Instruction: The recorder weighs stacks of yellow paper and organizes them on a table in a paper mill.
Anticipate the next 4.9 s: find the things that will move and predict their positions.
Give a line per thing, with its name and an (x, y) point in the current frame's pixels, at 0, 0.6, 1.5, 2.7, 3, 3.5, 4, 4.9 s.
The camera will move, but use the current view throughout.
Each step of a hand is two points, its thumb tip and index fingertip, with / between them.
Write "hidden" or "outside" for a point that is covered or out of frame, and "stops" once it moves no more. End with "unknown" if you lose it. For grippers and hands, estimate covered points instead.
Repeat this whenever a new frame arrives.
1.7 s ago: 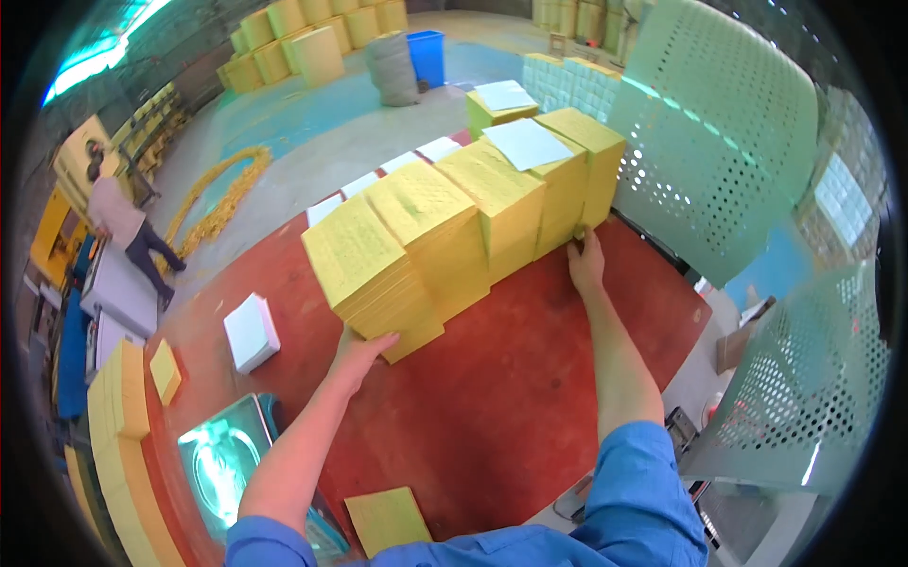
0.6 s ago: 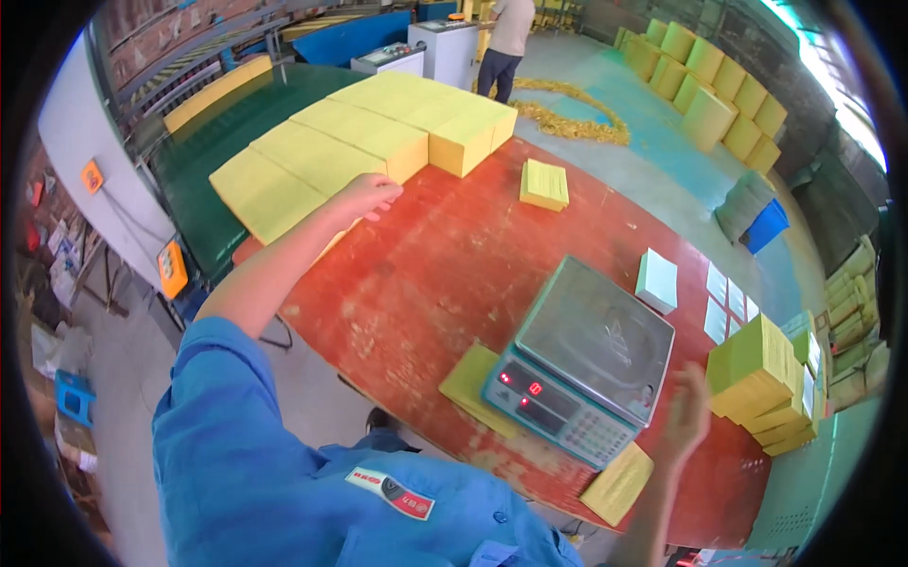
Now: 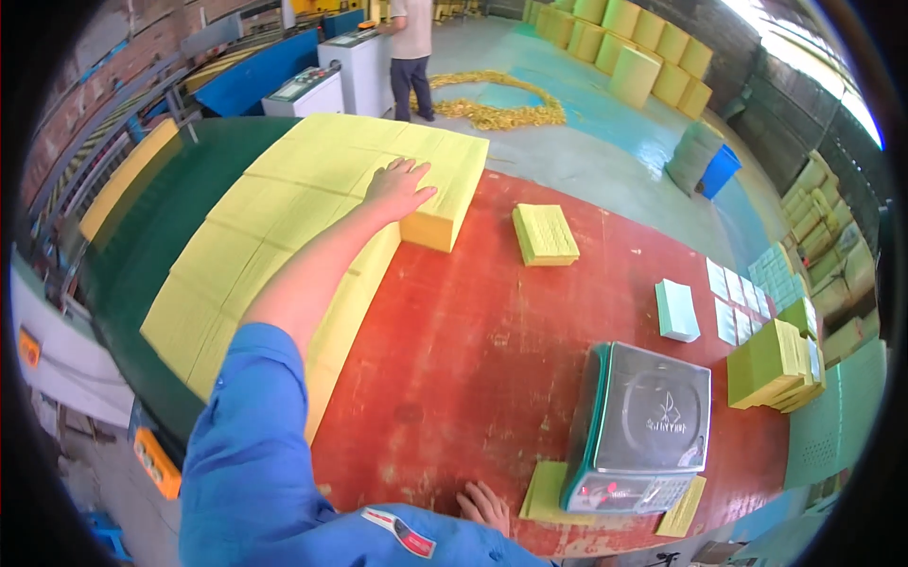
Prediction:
stack of yellow paper: (434, 214) (442, 221) (436, 384) (446, 518) (464, 552) (710, 409) (682, 402) (679, 429)
stack of yellow paper: (455, 162) (468, 164) (467, 291) (475, 411) (475, 411) (475, 411) (475, 411) (442, 488)
left hand: (432, 194)/(424, 167) (481, 157)/(471, 140) (494, 297)/(477, 261) (458, 547)/(457, 505) outside/(443, 526) (673, 395)/(705, 380) (577, 453)/(554, 423) (426, 518)/(469, 492)

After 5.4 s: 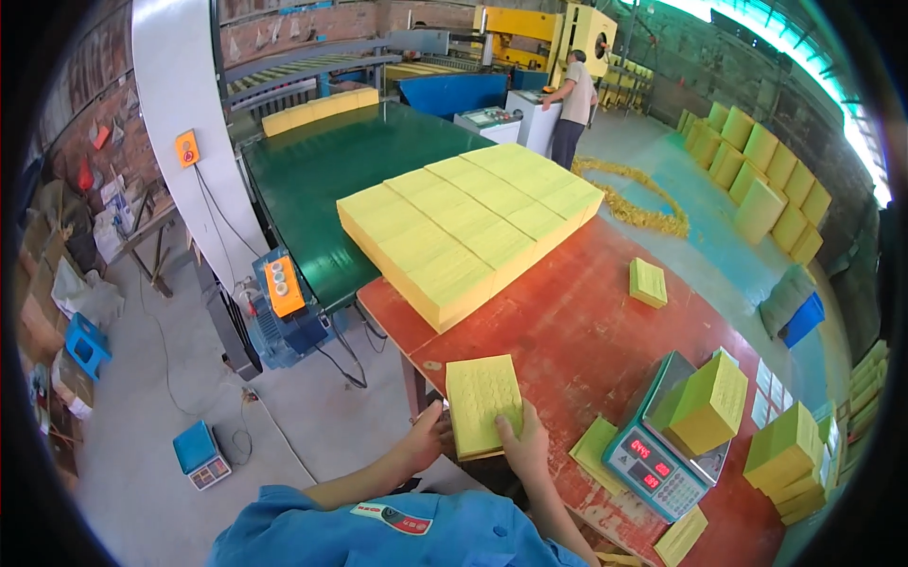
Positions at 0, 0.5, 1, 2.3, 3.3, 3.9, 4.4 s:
stack of yellow paper: (482, 405) (499, 434) (764, 367) (739, 366) (743, 379) stops
left hand: (438, 404)/(455, 410) (471, 437)/(483, 418) (761, 338)/(747, 341) (702, 344)/(697, 347) (491, 400)/(493, 373) stops
right hand: (499, 421)/(518, 400) (537, 460)/(540, 443) (767, 380)/(751, 377) (743, 393)/(735, 382) (707, 546)/(717, 538) stops

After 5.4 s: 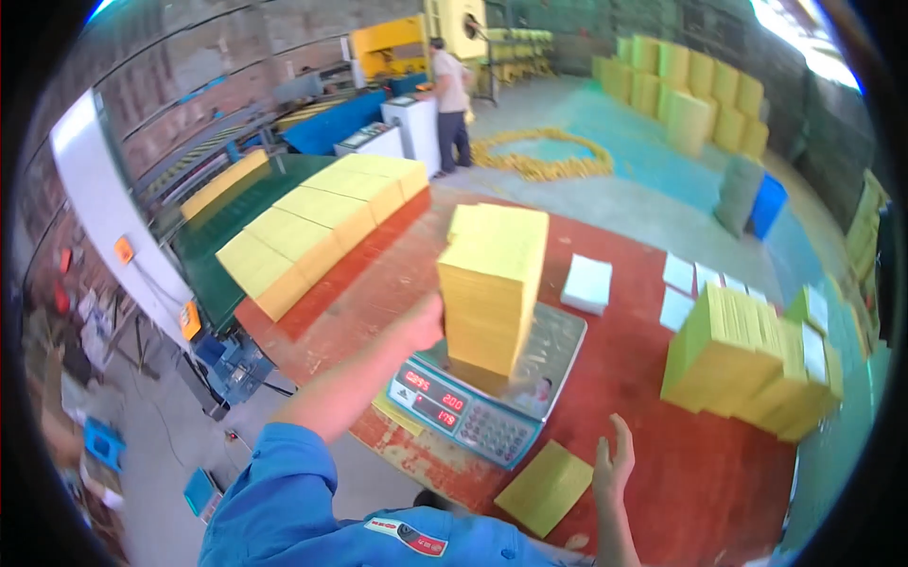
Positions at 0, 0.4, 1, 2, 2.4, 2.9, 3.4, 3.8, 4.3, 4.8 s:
stack of yellow paper: (485, 337) (485, 337) (537, 361) (766, 506) (795, 485) (796, 480) (796, 472) stops
stack of yellow paper: (492, 264) (492, 264) (557, 299) (802, 470) (823, 448) stops
left hand: (456, 275)/(475, 283) (455, 217)/(475, 242) (535, 257)/(542, 279) (799, 465)/(778, 469) (826, 445)/(812, 440) (823, 432)/(810, 438) (703, 226)/(696, 174) (318, 320)/(305, 289) (317, 360)/(310, 354) (321, 348)/(312, 334)
right hand: (602, 439)/(612, 417) (582, 360)/(590, 340) (572, 369)/(562, 362) (704, 545)/(715, 539) (673, 541)/(686, 531) (680, 530)/(693, 524) (684, 540)/(690, 532) (685, 520)/(698, 511) (675, 521)/(686, 513) (668, 531)/(680, 521)

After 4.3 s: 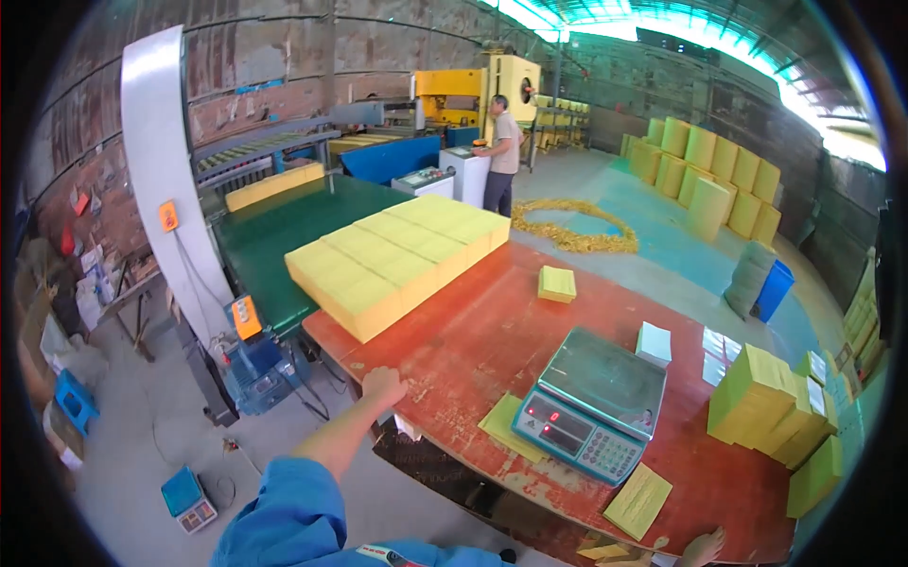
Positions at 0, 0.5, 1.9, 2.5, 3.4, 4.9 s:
left hand: (405, 389)/(394, 382) (407, 378)/(396, 362) stops

